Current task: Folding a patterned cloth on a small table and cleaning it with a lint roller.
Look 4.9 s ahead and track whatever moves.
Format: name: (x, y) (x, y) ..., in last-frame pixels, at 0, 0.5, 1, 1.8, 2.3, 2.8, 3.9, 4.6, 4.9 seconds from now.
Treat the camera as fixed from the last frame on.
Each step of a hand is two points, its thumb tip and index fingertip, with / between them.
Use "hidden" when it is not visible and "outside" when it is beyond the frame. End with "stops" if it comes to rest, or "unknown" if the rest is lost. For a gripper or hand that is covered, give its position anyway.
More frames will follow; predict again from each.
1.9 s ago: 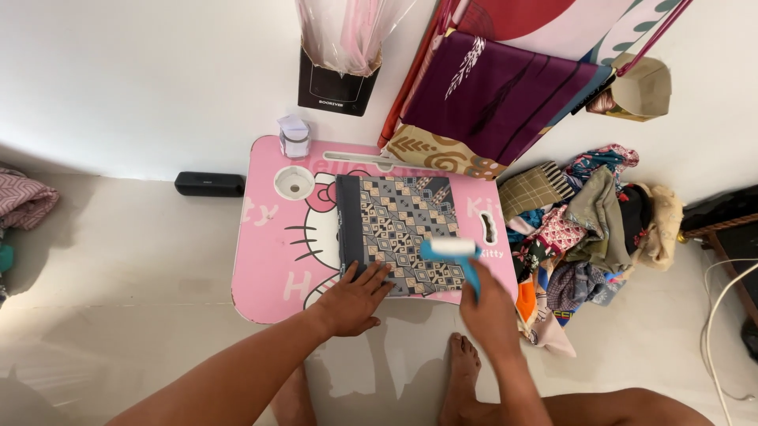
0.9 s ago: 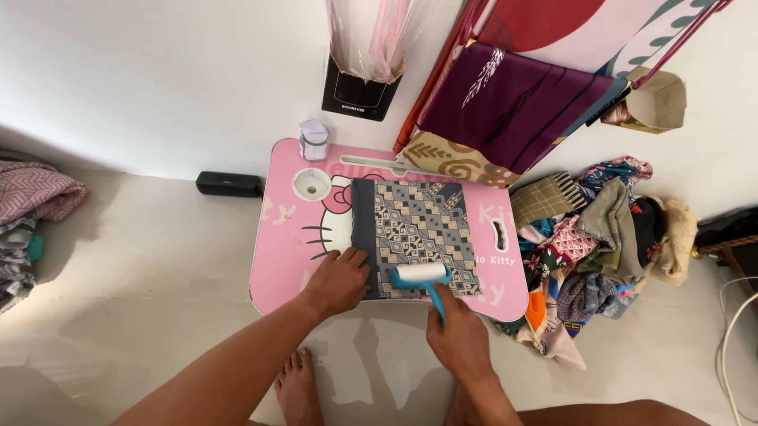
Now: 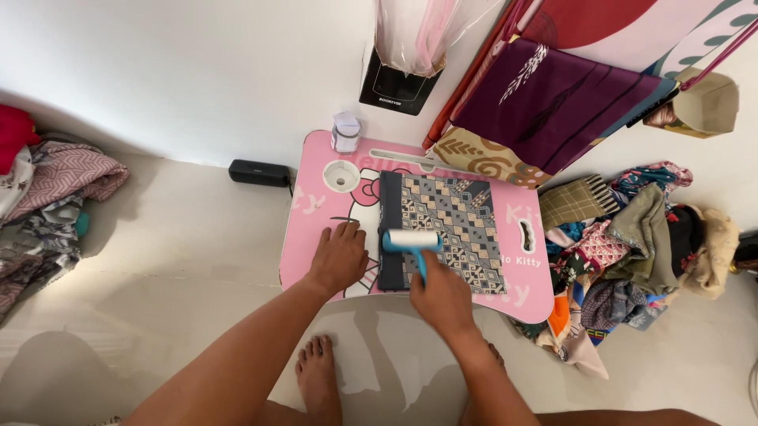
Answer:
blue-handled lint roller: (415, 245) (409, 219) (439, 264) (485, 260) (476, 200) (446, 218) (449, 198) (716, 134) (704, 137)
left hand: (365, 251)/(361, 233) (363, 244)/(361, 223) (387, 278)/(387, 249) (388, 277)/(384, 248) (385, 281)/(382, 249) (386, 281)/(384, 248) (370, 283)/(368, 246) (376, 302)/(391, 248) (373, 282)/(401, 258)
right hand: (420, 274)/(424, 254) (412, 248)/(418, 229) (477, 265)/(461, 250) (494, 290)/(499, 268) (486, 221)/(490, 206) (451, 239)/(455, 227) (461, 222)/(464, 201) (681, 168)/(713, 153) (670, 168)/(703, 153)

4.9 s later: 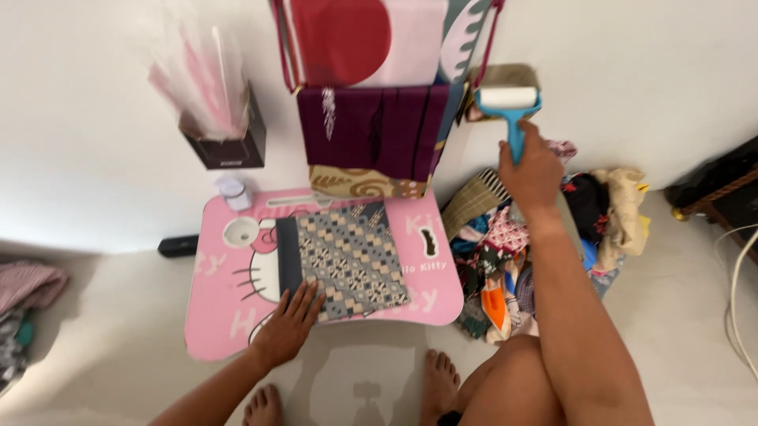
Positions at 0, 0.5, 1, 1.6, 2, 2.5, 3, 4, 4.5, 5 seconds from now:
grey and beige patterned cloth: (341, 263) (341, 263) (341, 263) (339, 275) (337, 291) (343, 290) (346, 262) (337, 264) stops
blue-handled lint roller: (510, 109) (508, 105) (510, 112) (510, 112) (510, 112) (510, 112) (510, 112) (510, 112) (502, 95) (511, 95)
left hand: (303, 323)/(319, 293) (309, 322)/(324, 296) (308, 327)/(322, 303) (303, 337)/(318, 314) (283, 331)/(297, 317) (273, 252)/(279, 247) (288, 216)/(284, 205) (302, 307)/(297, 265) (296, 297)/(264, 274) unknown
right hand: (506, 142)/(524, 121) (504, 142)/(522, 117) (401, 276)/(390, 239) (400, 314)/(381, 298) (413, 296)/(399, 294) (400, 226)/(397, 222) (397, 205)/(394, 198) (409, 270)/(401, 242) (495, 151)/(511, 138) (511, 135)/(539, 106)

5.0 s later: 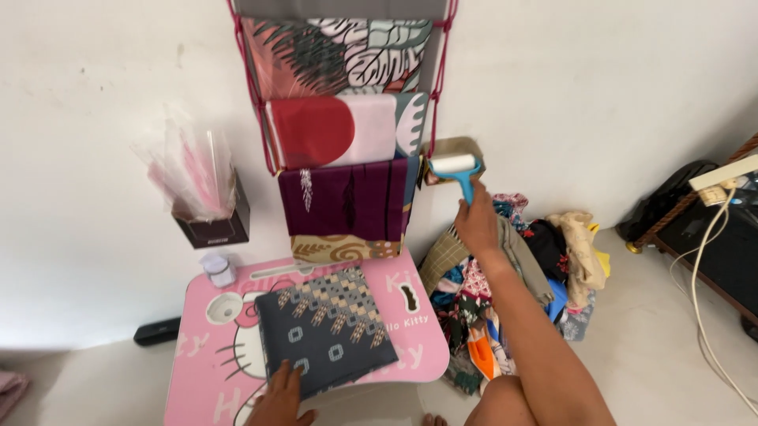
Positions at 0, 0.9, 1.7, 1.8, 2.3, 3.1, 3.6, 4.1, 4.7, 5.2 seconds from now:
blue-handled lint roller: (458, 172) (376, 342) (384, 358) (380, 362) (326, 288) (303, 333) (302, 367) (265, 316) (268, 347) (264, 374)
right hand: (464, 203)/(482, 178) (396, 371)/(395, 345) (410, 391)/(407, 361) (408, 397)/(403, 365) (344, 314)/(345, 293) (318, 361)/(324, 336) (322, 399)/(325, 367) (283, 343)/(285, 320) (288, 369)/(291, 348) (287, 397)/(290, 372)

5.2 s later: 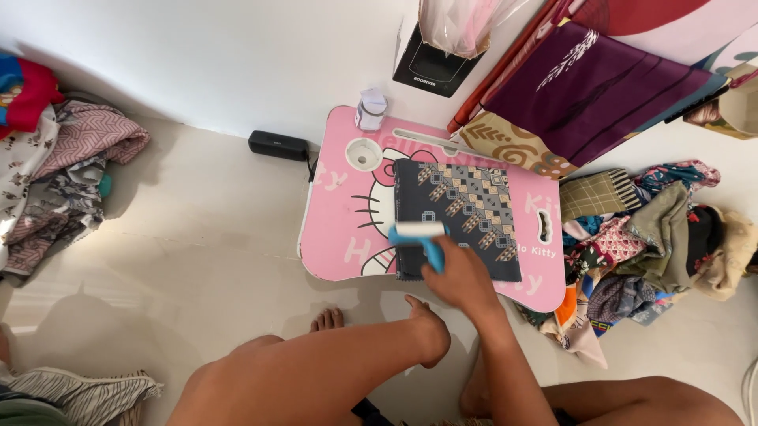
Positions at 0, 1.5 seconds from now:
blue-handled lint roller: (422, 235) (470, 199)
left hand: (421, 354)/(422, 339) (398, 287)/(397, 282)
right hand: (430, 265)/(434, 242) (471, 229)/(480, 209)

